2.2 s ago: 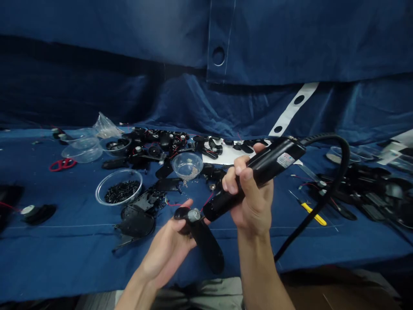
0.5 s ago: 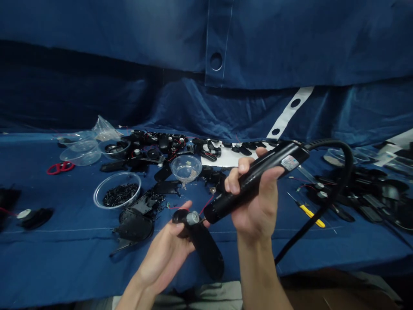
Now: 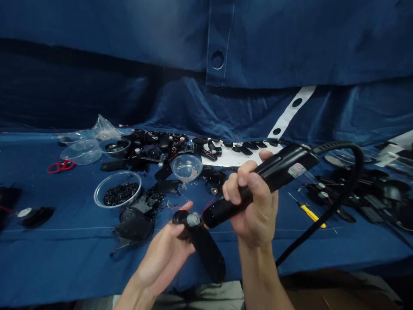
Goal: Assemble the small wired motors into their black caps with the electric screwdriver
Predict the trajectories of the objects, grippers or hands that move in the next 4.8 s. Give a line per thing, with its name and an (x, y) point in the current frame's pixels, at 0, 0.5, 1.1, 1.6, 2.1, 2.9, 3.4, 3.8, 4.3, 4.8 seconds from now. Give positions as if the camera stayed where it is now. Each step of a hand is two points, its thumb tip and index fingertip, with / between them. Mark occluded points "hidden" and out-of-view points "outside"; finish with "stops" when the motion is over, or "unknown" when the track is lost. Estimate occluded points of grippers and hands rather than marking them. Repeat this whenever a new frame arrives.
black corded electric screwdriver: hidden (282, 190) (209, 198) (200, 213) stops
black oblong cap with wired motor: (201, 242) (189, 233) (187, 233) (193, 228) (199, 209) (194, 206) (196, 196) (194, 197) (193, 197) (198, 202)
left hand: (185, 220)/(191, 203) (171, 211)/(184, 195) (153, 207)/(171, 189) (187, 238)/(185, 225) (195, 227)/(183, 190) (170, 198)/(183, 188) (181, 197)/(177, 184) (181, 202)/(177, 180) (184, 205)/(178, 181) (184, 206)/(169, 174)
right hand: (248, 170)/(263, 146) (314, 160)/(301, 163) (203, 191)/(210, 192) (231, 194)/(221, 184) (198, 230)/(200, 202) (193, 220)/(200, 191) (206, 204)/(203, 211) (206, 214)/(202, 210) (204, 219)/(203, 196) (200, 218)/(194, 189)

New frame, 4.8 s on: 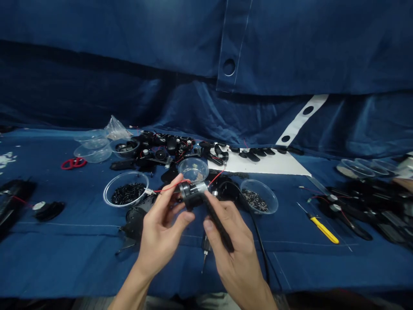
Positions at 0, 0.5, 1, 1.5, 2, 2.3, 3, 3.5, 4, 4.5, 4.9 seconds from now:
black corded electric screwdriver: (208, 228) (208, 228) (208, 228) (208, 228) (239, 213) (251, 212) hidden hidden hidden hidden hidden
black oblong cap with wired motor: (208, 207) (205, 207) (199, 221) (155, 225) (149, 223) (171, 238) (191, 238) (200, 246) (198, 241) (200, 242) (200, 244)
left hand: (193, 210)/(180, 177) (191, 210)/(185, 178) (173, 199)/(190, 188) (169, 210)/(188, 194) (166, 213)/(185, 191) (163, 207)/(184, 199) (172, 204)/(181, 192) (179, 211)/(188, 195) (178, 208)/(186, 194) (182, 206)/(190, 196) (184, 206)/(192, 196)
right hand: (209, 223)/(205, 193) (209, 224)/(201, 196) (190, 249)/(202, 233) (205, 215)/(223, 199) (234, 210)/(235, 199) (269, 197)/(243, 189) outside/(382, 214) (343, 195)/(316, 196) (327, 202)/(305, 197) (325, 217)/(304, 205) (334, 224)/(302, 206)

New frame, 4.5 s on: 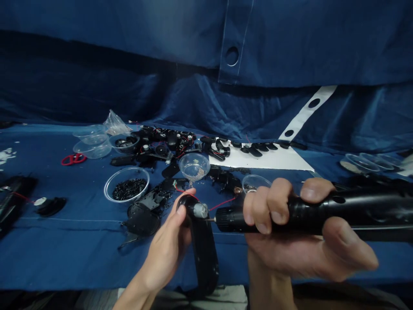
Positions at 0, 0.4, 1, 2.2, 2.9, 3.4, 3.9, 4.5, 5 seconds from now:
black corded electric screwdriver: hidden hidden (239, 220) (241, 228) (242, 226) (241, 220) (261, 212) (289, 199) (281, 200)
black oblong cap with wired motor: (201, 239) (202, 240) (201, 210) (205, 213) (205, 213) (199, 212) (176, 213) (197, 228) hidden
left hand: (183, 202)/(191, 191) (185, 203)/(193, 192) (206, 213)/(188, 182) (187, 210)/(191, 179) (182, 208)/(188, 181) (173, 201)/(181, 178) (154, 199)/(170, 189) (188, 212)/(184, 201) (234, 228)/(233, 199)
right hand: (340, 217)/(316, 203) (351, 225)/(313, 204) (214, 229)/(223, 206) (202, 237)/(213, 213) (201, 237)/(216, 218) (211, 230)/(219, 205) unknown

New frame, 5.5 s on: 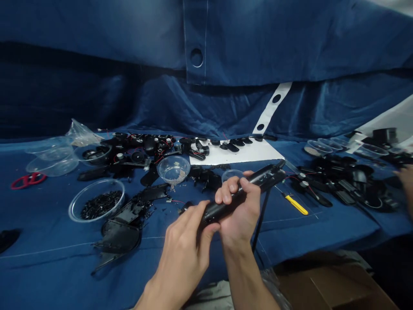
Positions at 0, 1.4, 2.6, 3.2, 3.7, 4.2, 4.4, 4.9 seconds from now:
black corded electric screwdriver: (237, 197) (269, 215) (265, 205) (262, 203) (258, 205) (254, 192) (255, 192) (256, 187)
black oblong cap with wired motor: hidden (195, 228) (188, 243) (185, 243) (186, 237) (186, 233) (187, 234) (191, 230)
left hand: (211, 223)/(212, 202) (200, 218)/(186, 206) (174, 234)/(174, 203) (174, 242)/(170, 207) (182, 237)/(170, 207) (188, 240)/(174, 210) (187, 239)/(174, 209) (183, 235)/(182, 196)
right hand: (242, 177)/(246, 175) (261, 193)/(274, 194) (279, 184)/(275, 180) (270, 183)/(275, 174) (268, 190)/(271, 174) (253, 183)/(260, 168) (255, 187)/(259, 170) (272, 172)/(262, 169)

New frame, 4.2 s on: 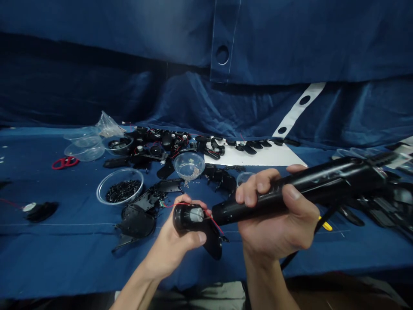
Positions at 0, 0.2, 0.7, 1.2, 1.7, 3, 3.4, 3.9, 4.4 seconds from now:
black corded electric screwdriver: (284, 195) (286, 195) (282, 190) (245, 222) (233, 230) (261, 224) (250, 219) (240, 224) (239, 222)
black oblong cap with wired motor: (203, 227) (203, 228) (208, 225) (201, 211) (208, 212) (207, 239) (200, 232) (194, 239) (196, 229)
left hand: (205, 234)/(191, 203) (204, 233)/(191, 203) (201, 228)/(199, 191) (197, 207)/(192, 181) (200, 214)/(198, 186) (176, 253)/(190, 239) (183, 250)/(182, 212) (165, 249)/(181, 203) (169, 228)/(184, 194)
right hand: (285, 185)/(293, 170) (286, 190)/(291, 172) (304, 176)/(291, 173) (235, 207)/(241, 193) (208, 229)/(216, 206) (227, 219)/(242, 209) (220, 216)/(225, 209) (213, 232)/(218, 219) (211, 226)/(218, 221)

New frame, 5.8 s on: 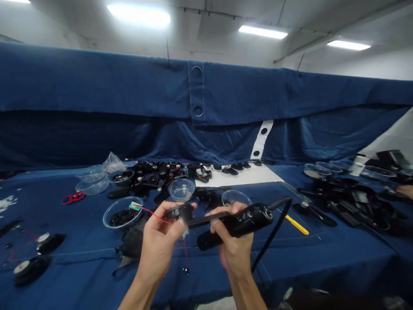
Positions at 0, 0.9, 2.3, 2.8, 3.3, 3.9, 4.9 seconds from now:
black corded electric screwdriver: (236, 226) (233, 219) (219, 229) (223, 224) (216, 214) (234, 203) (243, 184)
black oblong cap with wired motor: (192, 220) (199, 208) (183, 200) (182, 201) (182, 210) (182, 222) (190, 220)
left hand: (187, 217)/(183, 209) (183, 192)/(187, 193) (163, 198)/(167, 184) (152, 188)/(163, 177) unknown
right hand: (214, 216)/(233, 214) (215, 206)/(233, 203) (213, 202)/(219, 201) (238, 195)/(225, 201) (221, 191)/(222, 191) (255, 184)/(244, 182) (244, 167)/(248, 170)

